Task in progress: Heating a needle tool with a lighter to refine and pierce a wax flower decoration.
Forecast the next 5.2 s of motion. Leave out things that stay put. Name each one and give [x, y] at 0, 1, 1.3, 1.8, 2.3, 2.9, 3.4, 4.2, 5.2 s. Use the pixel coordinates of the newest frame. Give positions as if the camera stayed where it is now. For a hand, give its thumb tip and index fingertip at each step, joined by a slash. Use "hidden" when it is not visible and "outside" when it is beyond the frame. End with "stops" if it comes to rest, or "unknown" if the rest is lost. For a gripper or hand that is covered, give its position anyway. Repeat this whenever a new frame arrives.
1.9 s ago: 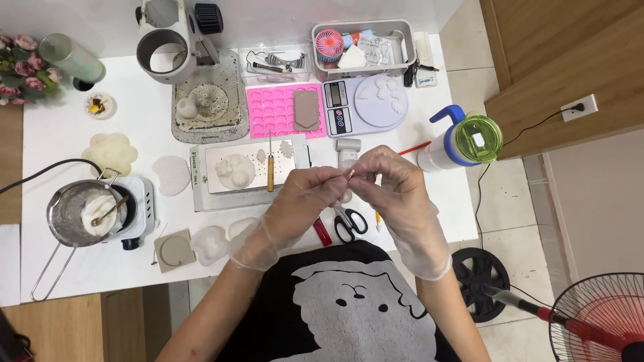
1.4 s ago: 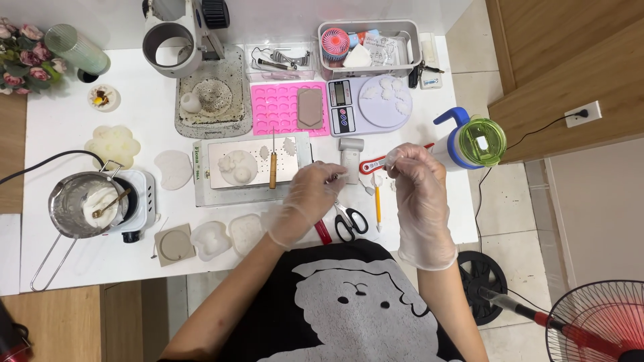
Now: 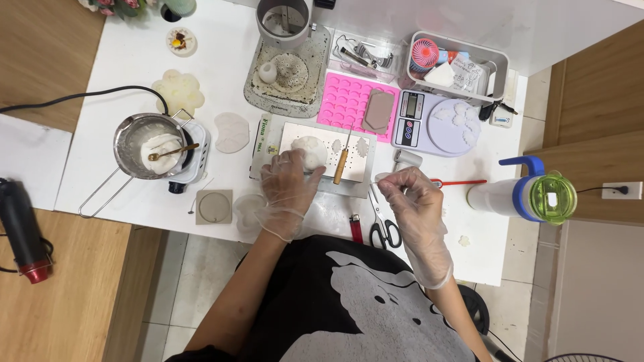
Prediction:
small white wax flower: [310, 160] [386, 177] [390, 184] [394, 190] [392, 186] [384, 184] [301, 172] [340, 171] [423, 170]
wooden-handled needle tool: [343, 159] [343, 159] [343, 159] [343, 159] [343, 159] [343, 159] [343, 159] [355, 158] [484, 211]
short white candle wick: [375, 182] hidden hidden hidden hidden [406, 166] [353, 166] hidden hidden
left hand: [324, 171]/[300, 154] [383, 183]/[384, 152] [388, 188]/[388, 158] [391, 194]/[395, 162] [391, 195]/[393, 161] [385, 190]/[383, 158] [302, 182]/[296, 154] [337, 181]/[336, 148] [406, 181]/[412, 143]
right hand: [381, 185]/[382, 187] [390, 175]/[404, 174] [391, 181]/[404, 183] [396, 184]/[408, 186] [397, 178]/[407, 180] [417, 173]/[418, 174] [357, 173]/[355, 165] [346, 184]/[338, 174] [488, 215]/[502, 208]

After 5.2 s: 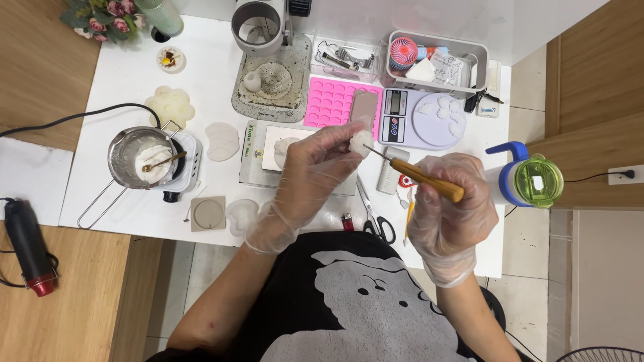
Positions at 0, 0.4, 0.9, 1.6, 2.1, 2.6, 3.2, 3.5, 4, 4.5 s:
small white wax flower: [361, 142] [358, 142] [354, 142] [347, 148] [287, 139] [269, 142] [308, 139] [331, 133] [349, 135] [355, 137]
wooden-handled needle tool: [415, 173] [413, 168] [409, 164] [429, 158] [338, 170] [302, 165] [302, 165] hidden hidden hidden
left hand: [361, 160]/[363, 123] [359, 160]/[361, 121] [360, 161]/[358, 117] [353, 163]/[354, 128] [291, 154]/[288, 121] [271, 153]/[270, 126] [312, 156]/[311, 120] [337, 151]/[333, 109] [356, 147]/[352, 110] [355, 148]/[356, 117]
right hand: [424, 179]/[440, 173] [417, 172]/[439, 165] [422, 172]/[433, 159] [462, 159]/[463, 163] [339, 179]/[342, 176] [331, 187]/[319, 164] [335, 165]/[332, 157] [359, 151]/[359, 129] [364, 148]/[363, 149] [364, 147]/[362, 149]

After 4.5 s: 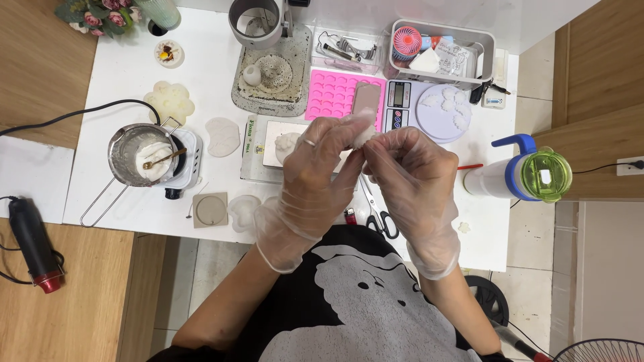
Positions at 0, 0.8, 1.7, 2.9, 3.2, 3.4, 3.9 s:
small white wax flower: [362, 136] [367, 140] [370, 140] [373, 145] [373, 146] [372, 144] [390, 151]
left hand: [362, 147]/[364, 115] [370, 152]/[370, 115] [368, 151]/[371, 118] [370, 157]/[381, 118] [368, 157]/[380, 116] [376, 160]/[373, 110] [396, 168]/[388, 133]
right hand: [371, 146]/[370, 147] [377, 146]/[380, 143] [379, 150]/[385, 145] [380, 151]/[387, 147] [379, 153]/[388, 149] [385, 152]/[390, 143] [405, 158]/[400, 145]

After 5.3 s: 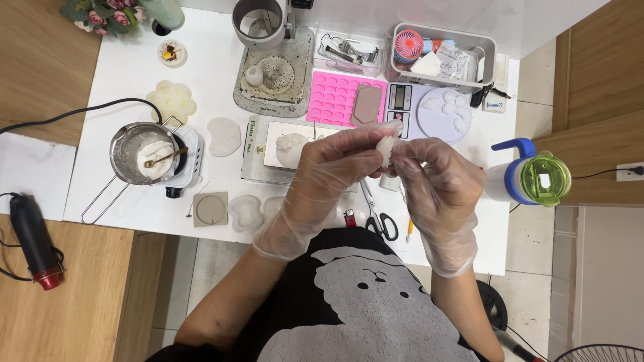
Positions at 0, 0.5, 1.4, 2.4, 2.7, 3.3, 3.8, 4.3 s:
small white wax flower: [386, 151] [384, 150] [373, 149] [373, 147] [370, 149] [374, 154] [374, 155] [367, 150]
left hand: [378, 157]/[390, 130] [369, 152]/[388, 129] [366, 164]/[373, 132] [369, 164]/[372, 130] [369, 168]/[368, 132] [373, 172]/[372, 137] [373, 173]/[373, 136] [364, 167]/[365, 132]
right hand: [399, 155]/[401, 152] [401, 159]/[406, 150] [381, 160]/[391, 146] [384, 158]/[394, 148] [387, 161]/[396, 150] stops

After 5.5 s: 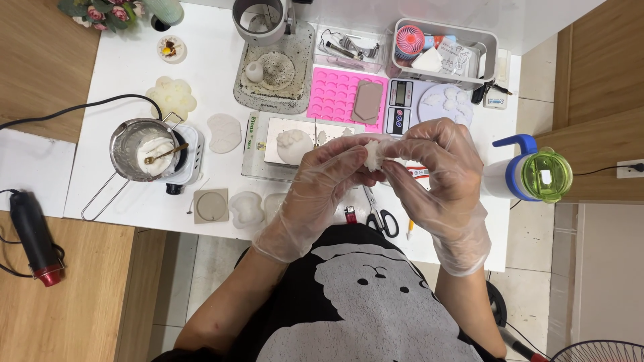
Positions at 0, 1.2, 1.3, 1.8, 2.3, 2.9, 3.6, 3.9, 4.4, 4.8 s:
small white wax flower: [373, 155] [247, 154] [247, 154] [253, 143] [293, 158] stops
wooden-handled needle tool: hidden [309, 155] [309, 155] [309, 155] [309, 155] [309, 155] [310, 156] [315, 148] [273, 186] [251, 191]
left hand: [356, 153]/[373, 143] [250, 164]/[246, 136] [250, 168]/[244, 139] [260, 155]/[254, 135] [300, 170]/[289, 145] [277, 151]/[268, 121] [222, 192]/[218, 176] [260, 173]/[263, 163] [254, 165]/[259, 162] [215, 167]/[218, 164]
right hand: [384, 162]/[393, 151] [392, 169]/[388, 163] [389, 172]/[384, 163] [380, 180]/[378, 170] [369, 184]/[371, 177] [377, 182]/[379, 175] [299, 176]/[317, 164] [315, 170]/[324, 159] [281, 213]/[280, 198] [257, 217]/[255, 203]

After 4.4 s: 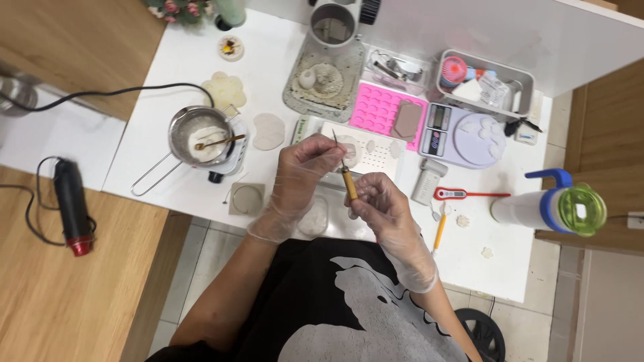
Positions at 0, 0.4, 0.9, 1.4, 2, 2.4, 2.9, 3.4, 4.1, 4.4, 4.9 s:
wooden-handled needle tool: [347, 177] [325, 180] [288, 172] [209, 148] [209, 142] [234, 148] [298, 159] [380, 176] [187, 259] [136, 322] [126, 325]
red lighter: [377, 224] [377, 224] [377, 224] [377, 224] [377, 224] [377, 224] [377, 224] [368, 220] [272, 203] [221, 227] [220, 224]
left hand: [338, 154]/[342, 152] [307, 150]/[310, 147] [229, 129]/[232, 126] [170, 124]/[178, 114] [152, 129]/[156, 119] [213, 148]/[229, 144] [307, 162]/[320, 165] [389, 185]/[383, 182] [190, 274]/[183, 257] [141, 335]/[128, 320] [129, 339]/[113, 323]
right hand: [355, 203]/[355, 189] [332, 204]/[331, 190] [293, 195]/[292, 180] [220, 162]/[215, 147] [218, 153]/[215, 140] [245, 162]/[248, 153] [418, 213]/[415, 205] [376, 230]/[388, 227] [266, 225]/[266, 238] [186, 235]/[209, 259] [182, 226]/[193, 251]

